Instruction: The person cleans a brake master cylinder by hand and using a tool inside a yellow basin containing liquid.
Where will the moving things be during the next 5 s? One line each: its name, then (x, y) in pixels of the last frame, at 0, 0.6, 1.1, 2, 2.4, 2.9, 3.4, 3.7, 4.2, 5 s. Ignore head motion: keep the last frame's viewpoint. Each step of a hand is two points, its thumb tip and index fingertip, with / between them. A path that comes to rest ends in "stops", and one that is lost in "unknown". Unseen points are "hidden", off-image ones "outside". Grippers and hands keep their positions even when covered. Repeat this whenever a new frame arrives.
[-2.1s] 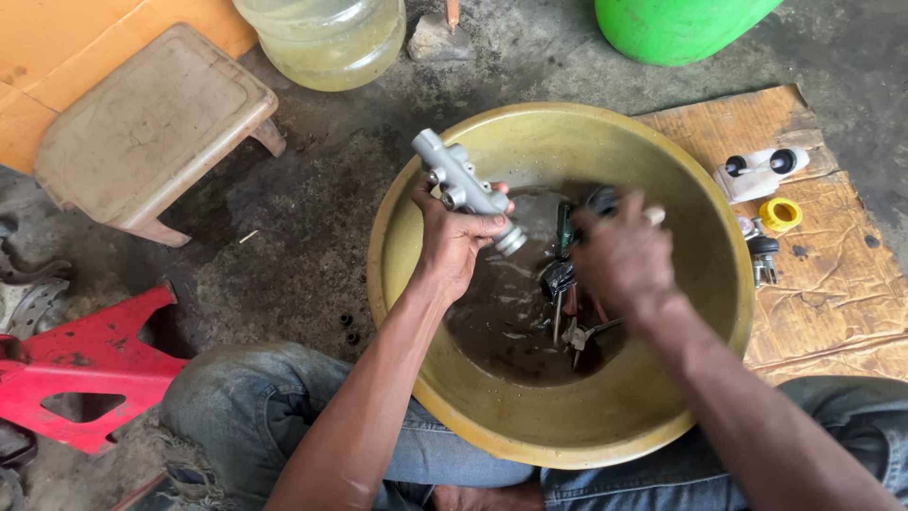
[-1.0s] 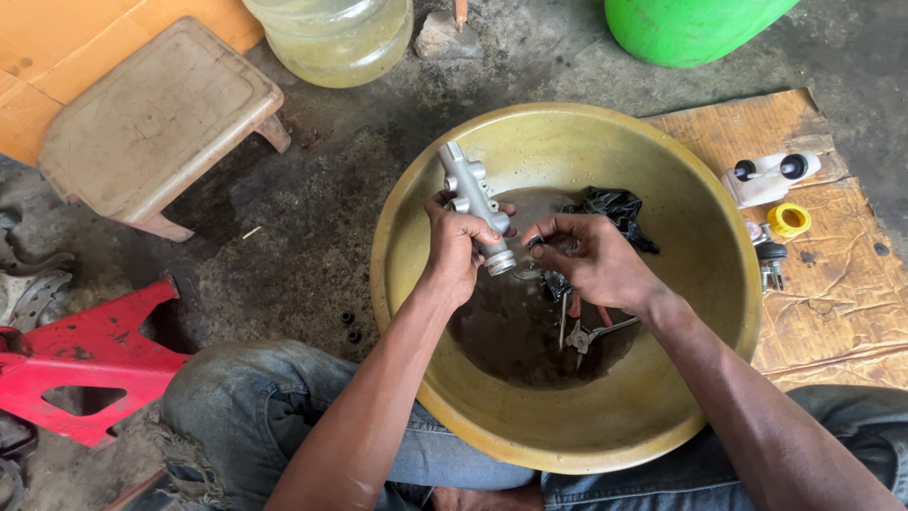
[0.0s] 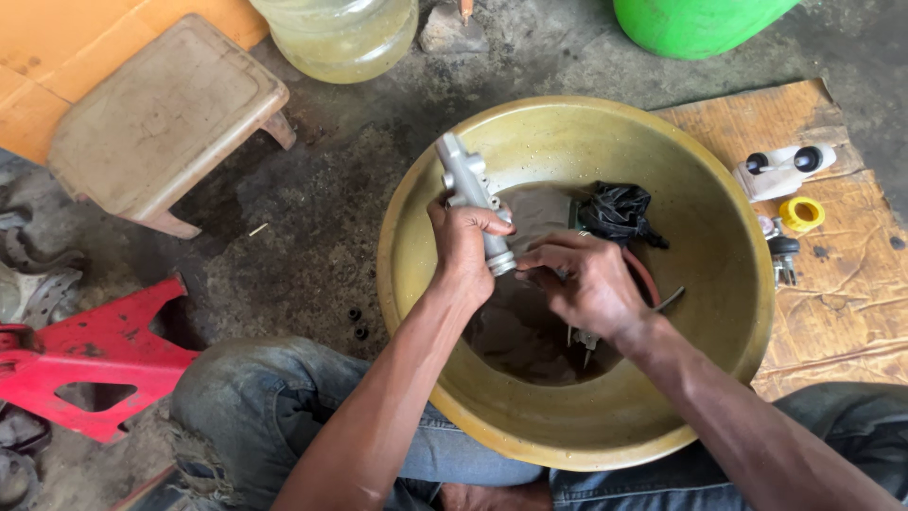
left hand: (500, 225)/(465, 191) (493, 229)/(460, 184) (495, 229)/(455, 181) (496, 234)/(459, 176) (499, 232)/(458, 175) (498, 232)/(453, 174) (498, 234)/(455, 183) (493, 209)/(473, 187) (497, 204)/(457, 187) (489, 203)/(473, 184)

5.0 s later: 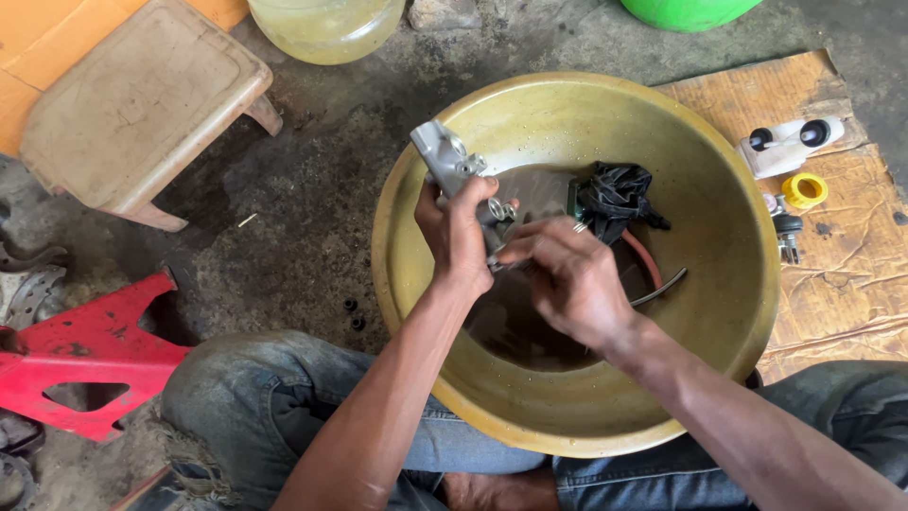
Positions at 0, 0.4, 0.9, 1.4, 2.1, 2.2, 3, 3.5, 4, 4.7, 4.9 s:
left hand: (487, 188)/(469, 168) (485, 191)/(470, 174) (488, 187)/(475, 169) (479, 177)/(462, 162) (488, 171)/(476, 172) (483, 169)/(483, 171) (489, 208)/(457, 161) (488, 207)/(470, 164) (478, 185)/(479, 180) (488, 189)/(474, 176) (491, 188)/(476, 174)
right hand: (548, 271)/(511, 254) (555, 262)/(518, 246) (544, 270)/(511, 262) (539, 252)/(523, 240) (554, 258)/(518, 240) (550, 262)/(516, 244) (563, 256)/(520, 248) (554, 252)/(519, 250) (551, 264)/(517, 244) (541, 260)/(505, 256) (552, 260)/(523, 247)

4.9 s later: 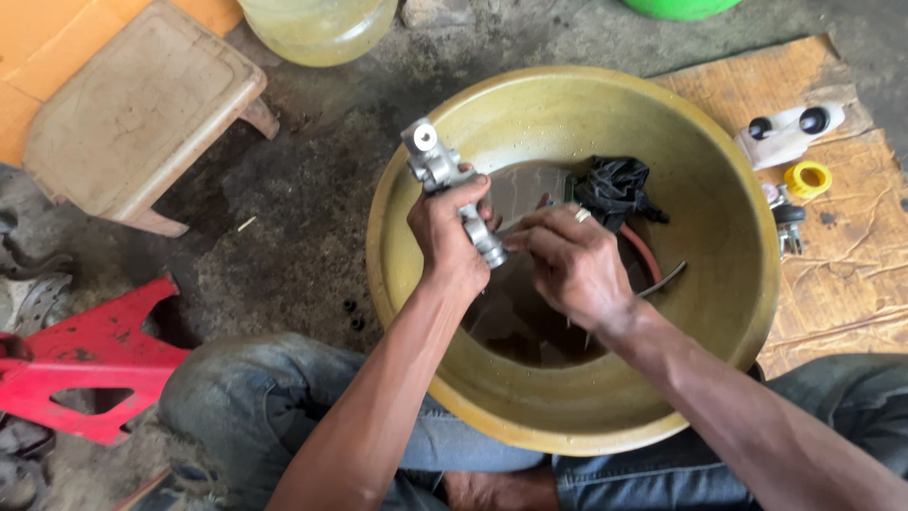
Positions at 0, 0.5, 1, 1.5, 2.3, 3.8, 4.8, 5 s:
silver brake master cylinder: (455, 194) (456, 188) (456, 191) (472, 179) (477, 184) (468, 172) stops
left hand: (482, 184)/(467, 169) (488, 182)/(461, 164) (487, 184)/(464, 171) (470, 149)/(488, 147) (490, 161)/(490, 174) (493, 182)/(479, 144) (500, 181)/(447, 158) (496, 185)/(448, 158)
right hand: (544, 255)/(514, 242) (538, 265)/(507, 249) (533, 254)/(511, 242) (542, 234)/(532, 223) (564, 234)/(533, 219) (563, 228)/(544, 213) (549, 242)/(519, 236) (547, 251)/(513, 243)

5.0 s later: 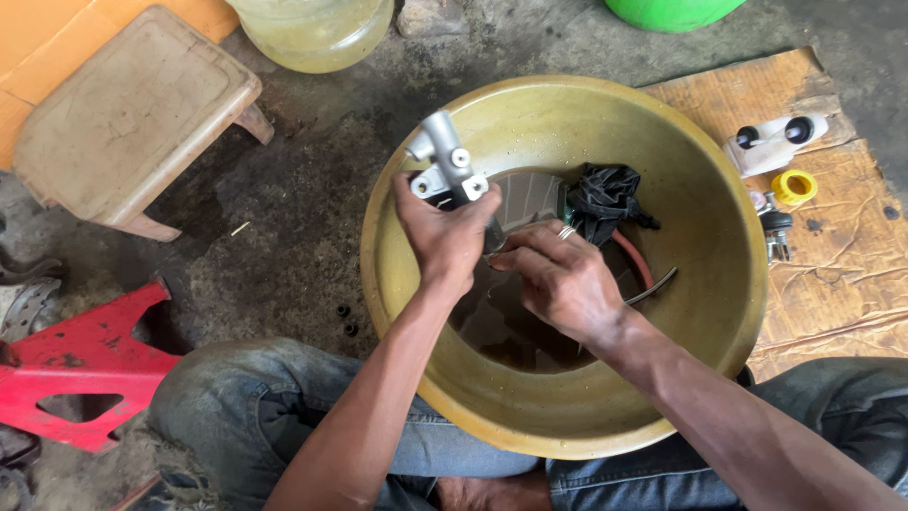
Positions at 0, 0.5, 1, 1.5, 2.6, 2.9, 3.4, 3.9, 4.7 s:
silver brake master cylinder: (463, 180) (456, 182) (453, 193) (446, 198) (446, 198) (437, 195) (432, 197) (462, 199) (451, 215)
black rag: (606, 199) (606, 199) (606, 199) (606, 199) (606, 199) (606, 199) (606, 199) (601, 187) (497, 258)
left hand: (489, 193)/(442, 166) (482, 185)/(438, 156) (467, 189)/(456, 160) (476, 204)/(404, 170) (464, 197)/(442, 155) (439, 186)/(456, 157) (432, 183)/(444, 169) (479, 189)/(446, 180) (483, 200)/(415, 201)
right hand: (539, 258)/(506, 250) (555, 260)/(521, 239) (536, 267)/(506, 251) (537, 268)/(500, 260) (552, 264)/(519, 241) (533, 257)/(509, 240) (541, 268)/(521, 255) (577, 217)/(571, 198) (513, 265)/(505, 214)

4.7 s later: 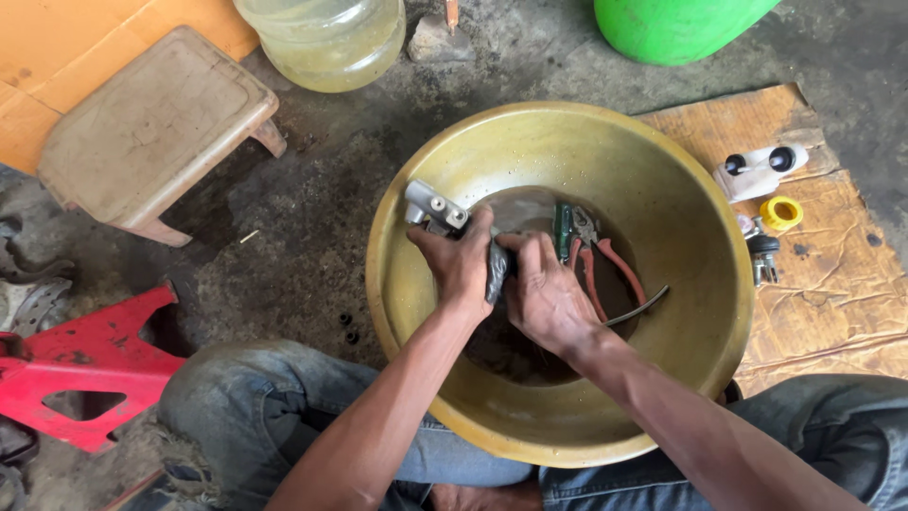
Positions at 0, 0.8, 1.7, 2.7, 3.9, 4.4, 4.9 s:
silver brake master cylinder: (454, 227) (457, 202) (465, 221) (442, 214) (446, 205) (444, 209) (440, 209)
black rag: (498, 267) (580, 250) (606, 249) stops
small dark abrasive piece: hidden hidden (524, 267) hidden (516, 259) (496, 260) (494, 255)
left hand: (486, 213)/(420, 213) (476, 198)/(431, 184) (477, 193)/(474, 195) (461, 205)/(398, 196) (458, 186)/(460, 185) (460, 192)/(452, 186) (457, 195)/(438, 191)
right hand: (513, 276)/(506, 227) (616, 222)/(585, 205) (547, 279)/(533, 262) (494, 272)/(496, 291) (522, 265)/(518, 270) (509, 279)/(500, 256) (507, 276)/(496, 256)

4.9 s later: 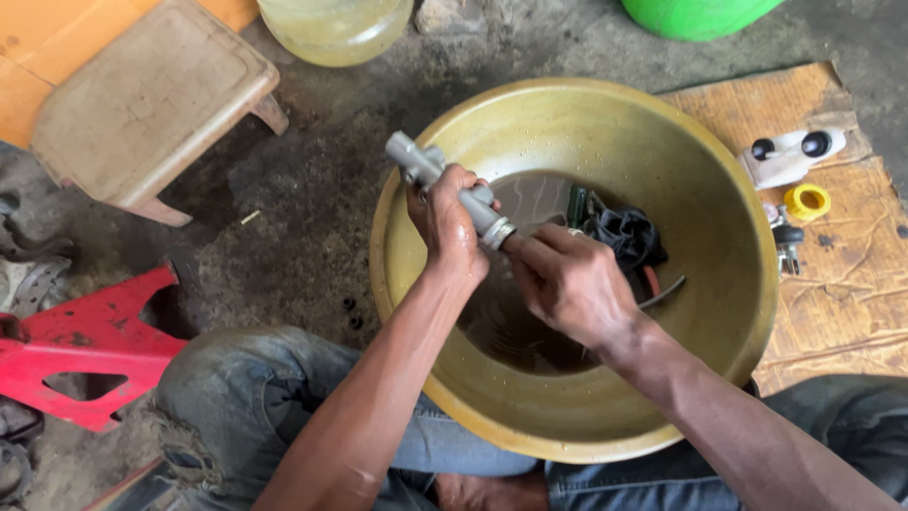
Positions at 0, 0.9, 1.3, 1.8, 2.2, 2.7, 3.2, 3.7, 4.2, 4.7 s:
silver brake master cylinder: (450, 190) (451, 201) (453, 194) (455, 195) (458, 192) (469, 192) (474, 191) (457, 190) (448, 194) (454, 197)
small dark abrasive piece: (506, 240) (509, 238) (509, 237) (512, 242) (513, 242) (515, 243) (515, 262) (499, 253) stops
left hand: (468, 176)/(448, 170) (466, 181)/(448, 174) (477, 178)/(460, 174) (477, 183)/(440, 168) (482, 183)/(446, 159) (475, 174)/(477, 156) (469, 171)/(485, 160) (475, 165)/(470, 155) (472, 167)/(454, 163) (471, 171)/(454, 169)
right hand: (519, 263)/(508, 241) (509, 267)/(509, 247) (520, 264)/(515, 237) (524, 265)/(516, 248) (522, 265)/(519, 248) (524, 243)/(514, 256) (528, 273)/(524, 259) (507, 275)/(508, 256) (527, 274)/(510, 250) (513, 277)/(512, 256)

